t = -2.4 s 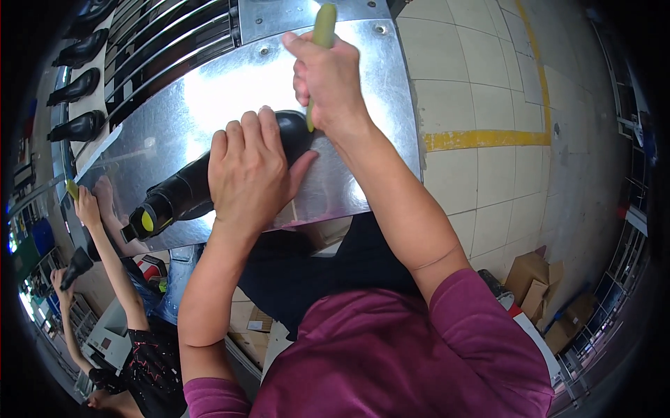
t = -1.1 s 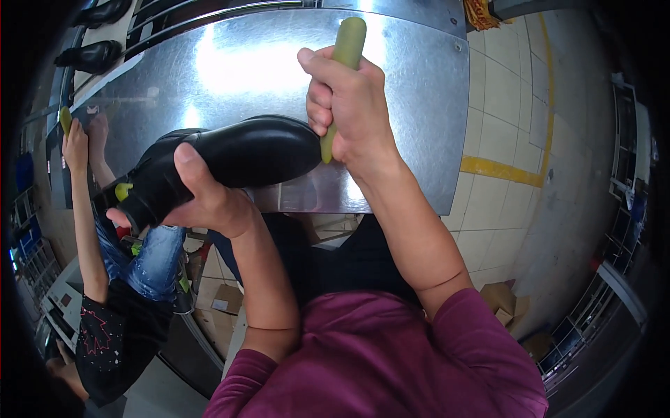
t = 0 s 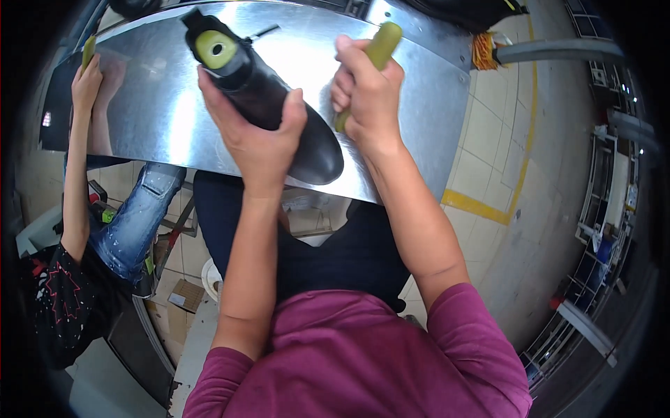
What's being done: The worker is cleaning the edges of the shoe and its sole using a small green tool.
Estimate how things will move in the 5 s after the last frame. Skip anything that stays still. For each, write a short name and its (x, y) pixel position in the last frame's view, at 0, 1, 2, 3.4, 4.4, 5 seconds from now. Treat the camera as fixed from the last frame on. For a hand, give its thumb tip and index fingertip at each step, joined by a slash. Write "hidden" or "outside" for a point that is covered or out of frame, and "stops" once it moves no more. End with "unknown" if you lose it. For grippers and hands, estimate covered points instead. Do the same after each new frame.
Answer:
green stick tool: (367, 75) (375, 144) (275, 55) (416, 142) (401, 114) (372, 76)
black leather ankle boot: (264, 102) (230, 120) (218, 129) (312, 156) (251, 136) (253, 134)
left hand: (301, 99)/(205, 72) (216, 107)/(204, 85) (204, 138)/(193, 110) (324, 239)/(301, 199) (351, 159)/(339, 109) (362, 159)/(353, 127)
right hand: (345, 42)/(346, 56) (361, 95)/(356, 103) (233, 26)/(254, 32) (435, 107)/(412, 99) (396, 75)/(392, 79) (348, 47)/(340, 49)

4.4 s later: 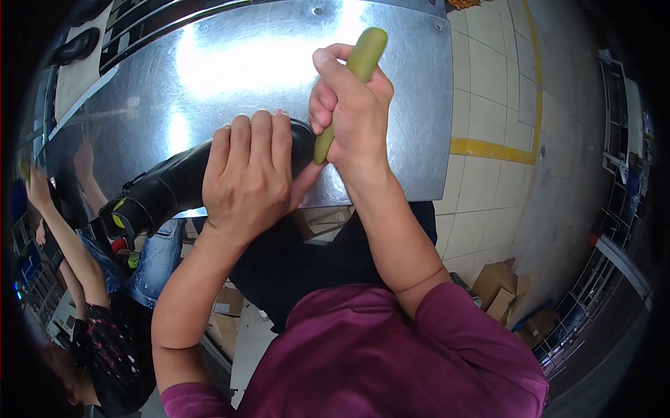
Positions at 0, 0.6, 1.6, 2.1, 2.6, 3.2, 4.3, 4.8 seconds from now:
green stick tool: (349, 94) (305, 61) (328, 22) (323, 24) (301, 59) (350, 65) (337, 77) (323, 82)
black leather ankle boot: (199, 178) (205, 170) (228, 358) outside hidden hidden hidden hidden
black leather ankle boot: (75, 47) (75, 47) (75, 47) (75, 47) (75, 47) (75, 47) (75, 47) (76, 65)
left hand: (312, 159)/(278, 113) (322, 156)/(297, 128) (231, 380)/(204, 365) outside outside (110, 182)/(98, 177) (70, 57)/(51, 90) (75, 56)/(77, 68)
right hand: (323, 52)/(326, 56) (261, 43)/(259, 46) outside outside (271, 40)/(270, 37) (314, 48)/(309, 40) (311, 87)/(305, 66) (289, 86)/(286, 71)

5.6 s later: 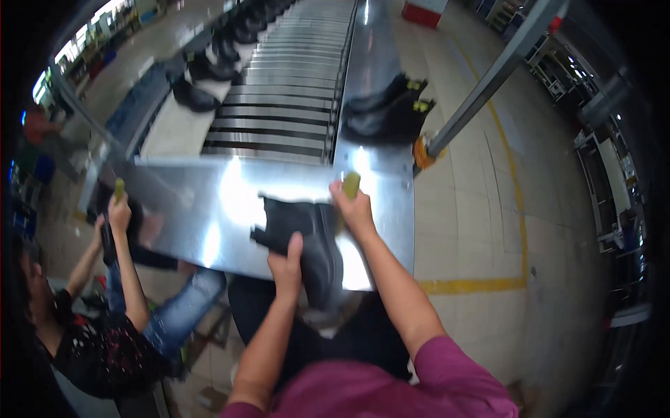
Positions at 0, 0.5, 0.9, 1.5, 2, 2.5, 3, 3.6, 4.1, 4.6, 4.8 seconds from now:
green stick tool: (349, 196) (351, 174) (347, 190) (341, 172) (333, 168) (353, 181) (340, 165) (338, 200) (357, 197) (332, 166) (327, 174)
left hand: (298, 237)/(293, 229) (300, 240)/(299, 237) stops
right hand: (334, 187)/(335, 190) (345, 148)/(344, 154) (342, 164)/(339, 178) (327, 148)/(333, 156) (318, 148)/(324, 158) (344, 157)/(347, 169) (323, 149)/(332, 161) (311, 199)/(320, 210) (348, 169)/(345, 180) (315, 150)/(319, 161) (310, 161)/(312, 175)

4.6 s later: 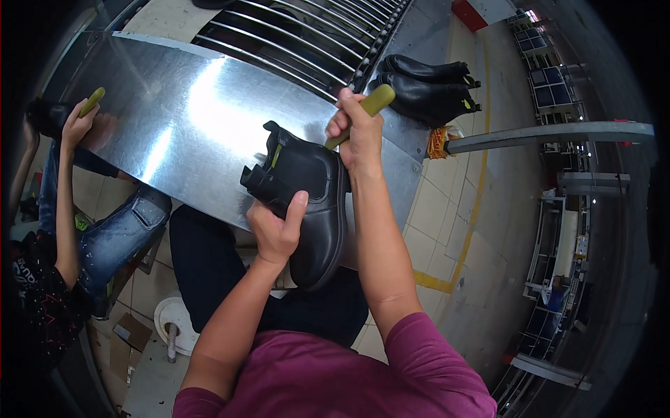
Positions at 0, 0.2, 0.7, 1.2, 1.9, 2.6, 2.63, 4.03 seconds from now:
green stick tool: (360, 116) (355, 124) (388, 202) (373, 289) (300, 330) (321, 214) (321, 213) (319, 223)
black leather ankle boot: (306, 201) (305, 200) (307, 202) (309, 202) (268, 213) (222, 262) (222, 262) (233, 274)
left hand: (301, 195)/(293, 185) (300, 194)/(291, 184) (302, 190)/(295, 182) (304, 187)/(295, 180) (263, 221)/(251, 197) (226, 274)/(206, 247) (225, 274)/(206, 247) (230, 282)/(215, 259)
right hand: (349, 90)/(346, 104) (343, 101)/(335, 117) (398, 174)/(380, 194) (360, 277)/(355, 281) (279, 341)/(270, 324) (319, 185)/(305, 202) (318, 184)/(304, 201) (312, 196)/(305, 215)

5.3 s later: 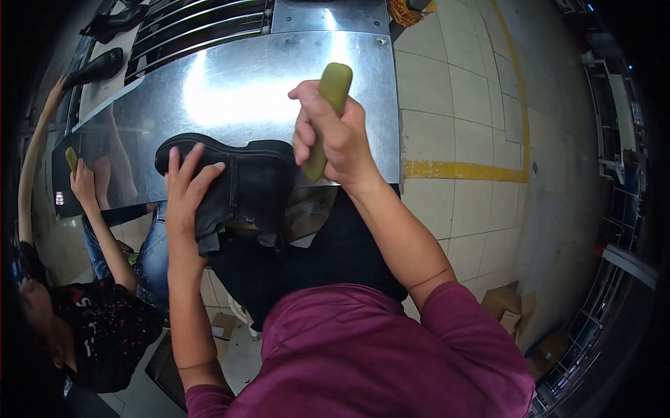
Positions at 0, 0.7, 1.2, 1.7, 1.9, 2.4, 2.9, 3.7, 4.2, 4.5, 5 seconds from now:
green stick tool: (326, 120) (267, 112) (243, 121) (220, 110) (279, 98) (245, 118) (201, 102) (331, 137) (278, 111) (210, 111) (144, 118)
left hand: (229, 201)/(229, 168) (248, 208)/(240, 184) (256, 215)/(246, 188) (249, 202)/(244, 173) (245, 200)/(236, 171) (249, 211)/(241, 186) (245, 206)/(245, 180) (243, 202)/(228, 178) (247, 205)/(235, 183) (257, 208)/(249, 183) (263, 207)/(249, 176)
right hand: (305, 92)/(291, 98) (235, 108)/(244, 115) (210, 123)/(226, 125) (190, 124)/(204, 116) (246, 81)/(255, 99) (214, 120)/(226, 123) (171, 111)/(185, 111) (312, 121)/(309, 134) (240, 113)/(248, 121) (181, 117)/(192, 121) (122, 127)/(134, 125)

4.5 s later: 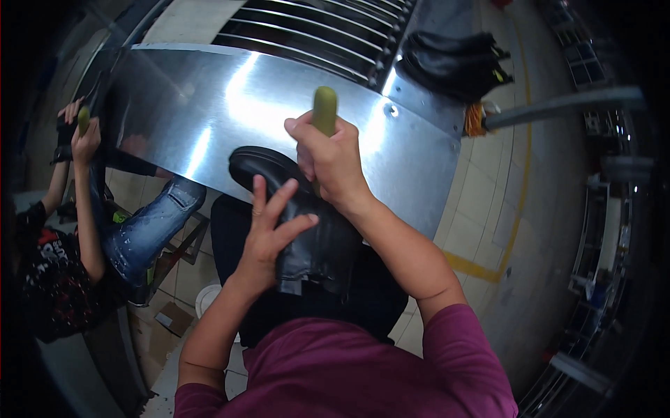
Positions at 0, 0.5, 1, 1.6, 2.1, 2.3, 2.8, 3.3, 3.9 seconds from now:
green stick tool: (322, 136) (245, 93) (453, 162) (433, 198) (412, 181) (396, 158) (389, 142) (389, 142) (386, 166)
black leather ankle boot: (304, 219) (296, 221) (331, 172) (310, 156) (292, 128) (288, 136) (278, 143) (264, 162) (302, 162)
left hand: (304, 243)/(314, 220) (313, 246)/(323, 216) (316, 190)/(308, 138) (384, 293)/(396, 263) (321, 158)/(322, 110) (327, 164)/(318, 111) (341, 158)/(341, 124) (325, 187)/(333, 147) (293, 195)/(176, 193)
right hand: (290, 123)/(295, 132) (213, 85)/(225, 92) (453, 130)/(449, 138) (435, 170)/(428, 170) (423, 153)/(416, 150) (412, 132)/(406, 133) (398, 116)/(399, 118) (389, 117)/(391, 115) (382, 139)/(384, 136)

